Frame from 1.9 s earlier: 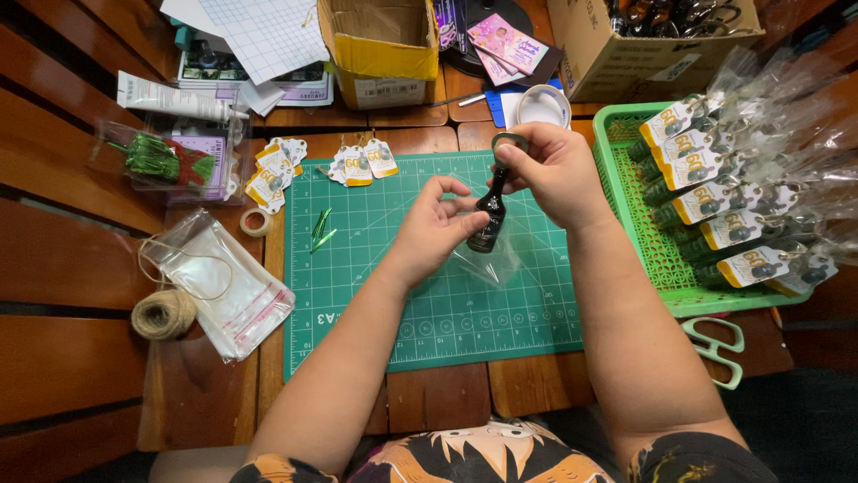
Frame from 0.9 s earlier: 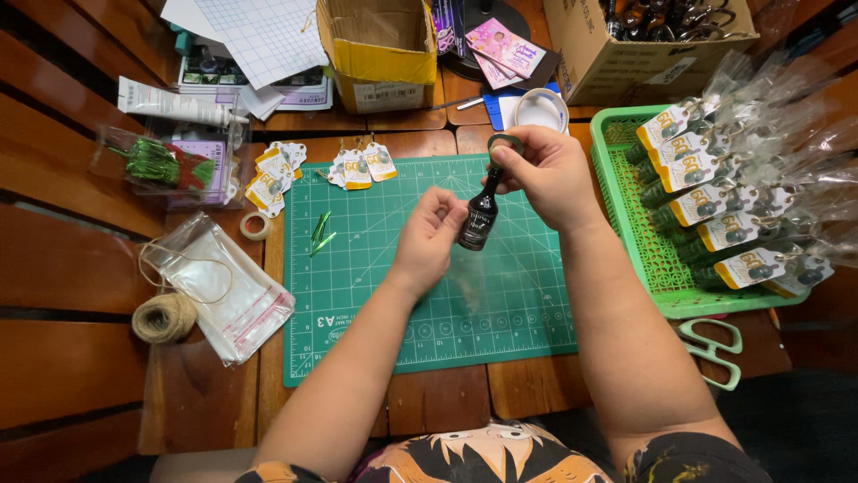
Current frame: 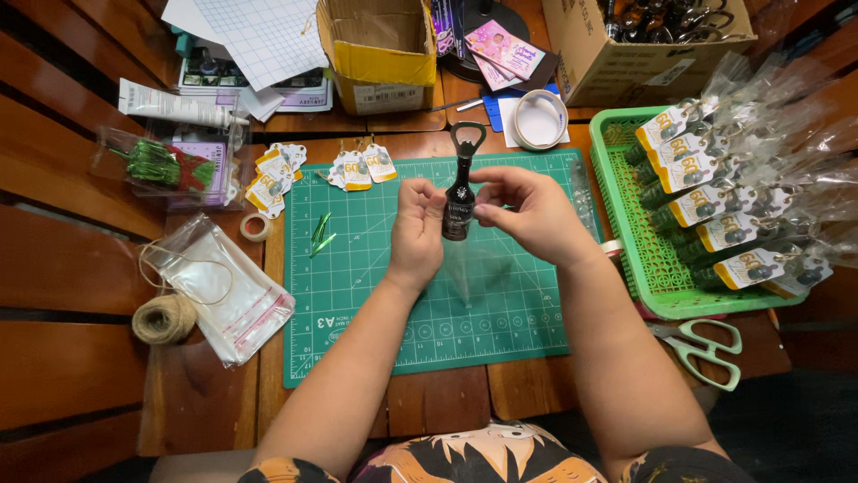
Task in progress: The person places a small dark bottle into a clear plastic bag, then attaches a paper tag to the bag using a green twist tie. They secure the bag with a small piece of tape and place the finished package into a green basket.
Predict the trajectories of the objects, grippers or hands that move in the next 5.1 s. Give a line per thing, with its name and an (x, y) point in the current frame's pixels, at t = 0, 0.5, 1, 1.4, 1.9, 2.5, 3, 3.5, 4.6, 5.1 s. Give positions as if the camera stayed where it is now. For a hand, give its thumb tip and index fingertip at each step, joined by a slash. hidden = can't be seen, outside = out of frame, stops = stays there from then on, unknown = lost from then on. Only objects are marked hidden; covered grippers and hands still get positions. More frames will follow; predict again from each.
small dark bottle-shaped opener: (460, 197) (454, 210) (452, 215) (458, 220) (463, 210) (464, 212) (459, 214) (465, 200) (460, 217) (459, 225)
clear plastic bag: (472, 263) (467, 254) (459, 203) (463, 201) (469, 202) (468, 200) (463, 202) (470, 189) (461, 203) (460, 207)
left hand: (437, 194)/(435, 202) (442, 189)/(440, 192) (423, 163)/(424, 166) (483, 263)/(456, 186) (472, 244)/(472, 221) (471, 256)/(469, 215) (468, 251)/(464, 223) (449, 229)/(441, 217) (479, 250)/(468, 215) (466, 260)/(460, 220)
right hand: (479, 211)/(470, 177) (475, 194)/(480, 161) (500, 164)/(505, 160) (505, 153)/(514, 150) (524, 140)/(549, 94) (473, 174)/(482, 170) (471, 168)/(469, 158) (486, 158)/(486, 150) (483, 167)/(483, 166) (478, 222)/(479, 158)

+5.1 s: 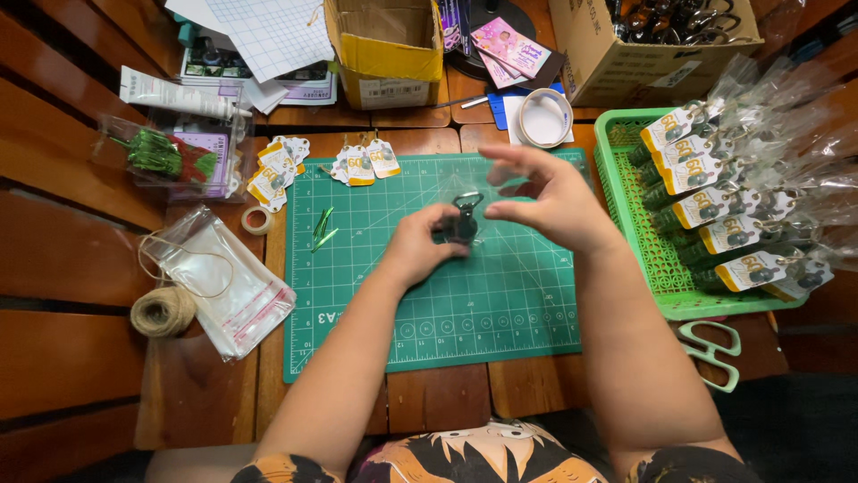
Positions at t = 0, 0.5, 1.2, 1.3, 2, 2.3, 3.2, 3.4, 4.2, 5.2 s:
small dark bottle-shaped opener: (463, 221) (465, 226) (468, 222) (467, 221) (469, 208) (451, 217) (422, 190) (423, 191) (454, 209) (457, 225)
clear plastic bag: (464, 203) (467, 206) (471, 206) (470, 204) (465, 190) (448, 199) (413, 178) (414, 178) (466, 191) (461, 207)
left hand: (468, 256)/(463, 216) (452, 249)/(453, 233) (446, 236)/(440, 232) (449, 239)/(441, 231) (474, 254)/(465, 218) (476, 248)/(460, 223) (442, 211)/(438, 185) (444, 211)/(440, 186) (468, 236)/(460, 218) (446, 245)/(446, 233)
right hand: (484, 217)/(485, 153) (474, 201)/(475, 194) (481, 197)/(485, 187) (478, 194)/(485, 186) (484, 155)/(478, 152) (464, 167)/(462, 166) (458, 228)/(458, 221) (459, 229)/(459, 224) (471, 213)/(467, 201) (461, 205)/(465, 194)

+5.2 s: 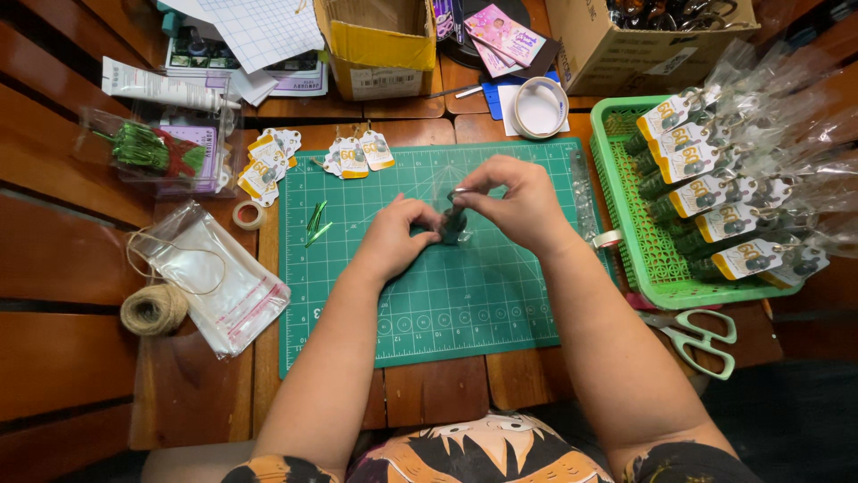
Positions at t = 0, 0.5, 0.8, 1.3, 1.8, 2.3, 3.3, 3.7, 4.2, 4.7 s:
left hand: (442, 239)/(442, 226) (432, 236)/(434, 228) (423, 228)/(432, 221) (464, 247)/(462, 201) (466, 248)/(463, 216) (442, 249)/(439, 213) (427, 235)/(427, 227) (448, 230)/(443, 210) (460, 204)/(450, 187) (476, 207)/(460, 145)
right hand: (457, 198)/(461, 188) (455, 201)/(459, 196) (456, 203)/(460, 200) (480, 165)/(485, 157) (478, 168)/(491, 117) (456, 210)/(463, 200) (461, 199)/(469, 199) (468, 209)/(470, 167) (498, 197)/(498, 179) (497, 192)/(500, 158)

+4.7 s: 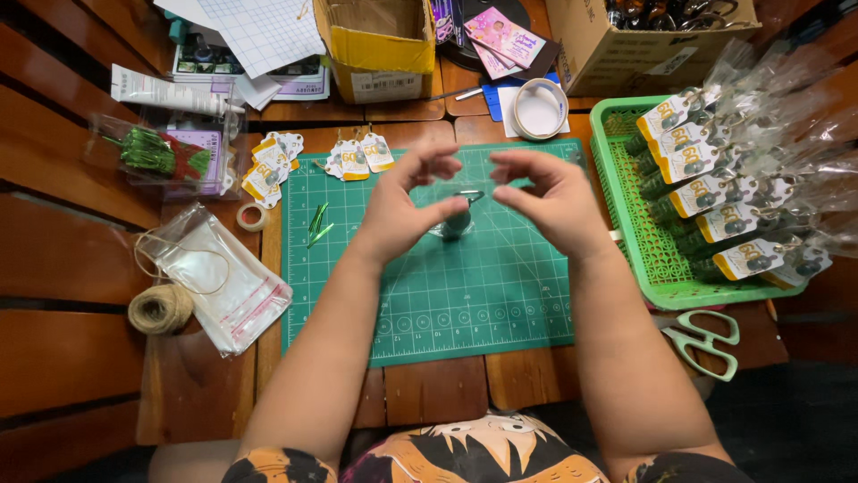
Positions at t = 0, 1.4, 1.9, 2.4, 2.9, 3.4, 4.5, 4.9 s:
small dark bottle-shaped opener: (456, 219) (452, 216) (457, 216) (459, 217) (485, 207) (500, 197) (501, 210) (483, 218)
clear plastic bag: (461, 199) (451, 191) (460, 197) (450, 175) (496, 196) (509, 181) (509, 187) (482, 183)
left hand: (471, 208)/(455, 148) (463, 243)/(455, 216) (453, 231)/(445, 190) (488, 175)/(494, 175) (396, 165)/(426, 157) (480, 222)/(466, 203) (493, 235)/(477, 205) (492, 250)/(487, 217)
right hand: (493, 193)/(495, 159) (481, 224)/(482, 220) (473, 236)/(475, 209) (459, 181)/(450, 179) (530, 163)/(527, 164) (534, 176)/(526, 174) (528, 173)/(519, 174) (481, 196)/(488, 178)

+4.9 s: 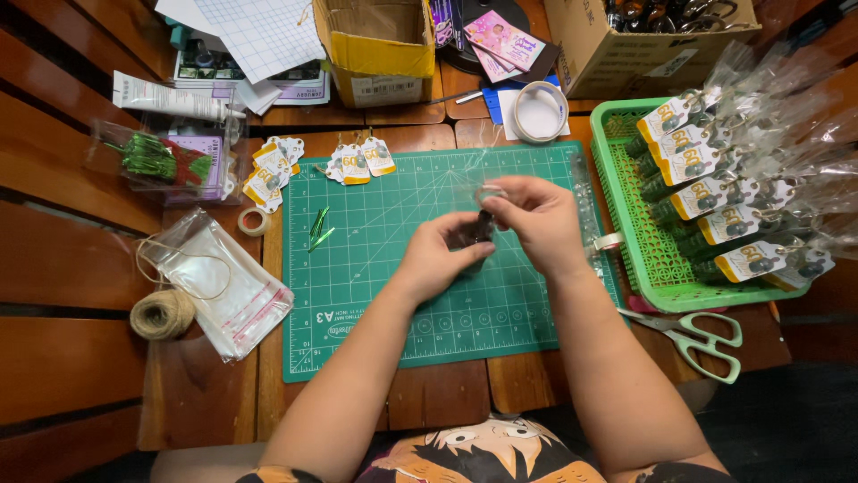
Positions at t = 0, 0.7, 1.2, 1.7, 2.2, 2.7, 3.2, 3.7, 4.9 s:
small dark bottle-shaped opener: (484, 221) (461, 227) (464, 214) stops
clear plastic bag: (483, 186) (462, 201) (468, 194) (483, 189) (463, 203) stops
green twist tie: hidden hidden hidden hidden hidden hidden hidden (325, 216) (537, 253)
left hand: (493, 254)/(488, 221) (478, 247)/(470, 218) (484, 221)/(477, 202) (498, 204)/(494, 179) (337, 134)/(328, 119) (318, 225)/(318, 228) (313, 221)/(313, 213) (320, 221)/(320, 216) (530, 228)/(530, 227)
right hand: (482, 201)/(489, 182) (490, 212)/(491, 204) (489, 208)/(493, 198) (503, 179)/(506, 170) (574, 191)/(580, 179) (513, 288)/(512, 277) (512, 286)/(511, 276) (504, 286)/(503, 276) (536, 255)/(537, 244)

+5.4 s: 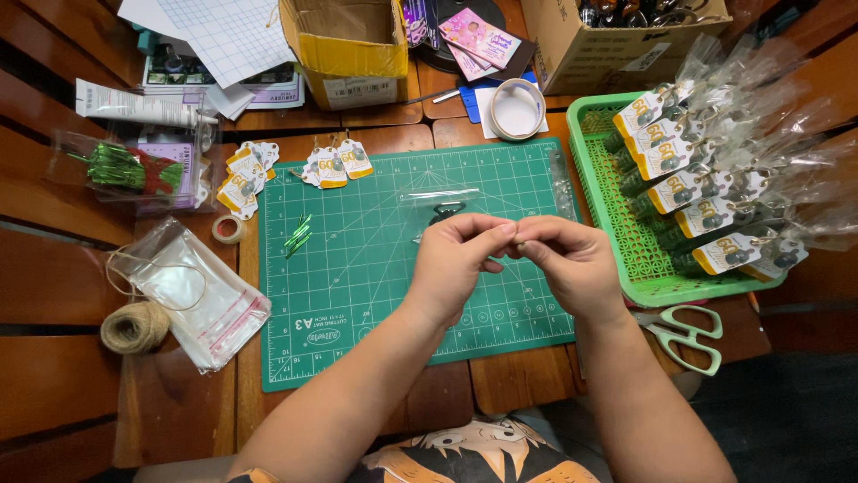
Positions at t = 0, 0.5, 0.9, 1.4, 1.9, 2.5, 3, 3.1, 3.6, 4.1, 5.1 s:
green twist tie: (516, 246) (517, 234) (518, 239) (488, 253) (487, 252) (502, 250) (509, 243) (510, 242) (516, 246) (513, 262) (511, 275)
white and yellow paper tag: (355, 158) (355, 158) (355, 158) (355, 158) (368, 157) (469, 276) (499, 281) (500, 281) (496, 291) (493, 307) (492, 316)
left hand: (516, 227)/(514, 226) (515, 226)/(519, 222) (500, 244)/(503, 233) (344, 142)/(338, 144) (347, 134)/(343, 138) (467, 235)/(465, 233) (503, 249)/(501, 245) (506, 250)/(504, 246) (511, 257)/(518, 257) (510, 273)/(509, 281) (512, 286)/(506, 286)
right hand: (514, 245)/(516, 241) (514, 237)/(523, 227) (521, 240)/(526, 231) (493, 255)/(492, 254) (491, 256)/(491, 252) (507, 252)/(507, 245) (509, 246)/(514, 237) (510, 246)/(515, 238) (515, 254)/(524, 237) (518, 265)/(512, 249) (516, 266)/(510, 265)

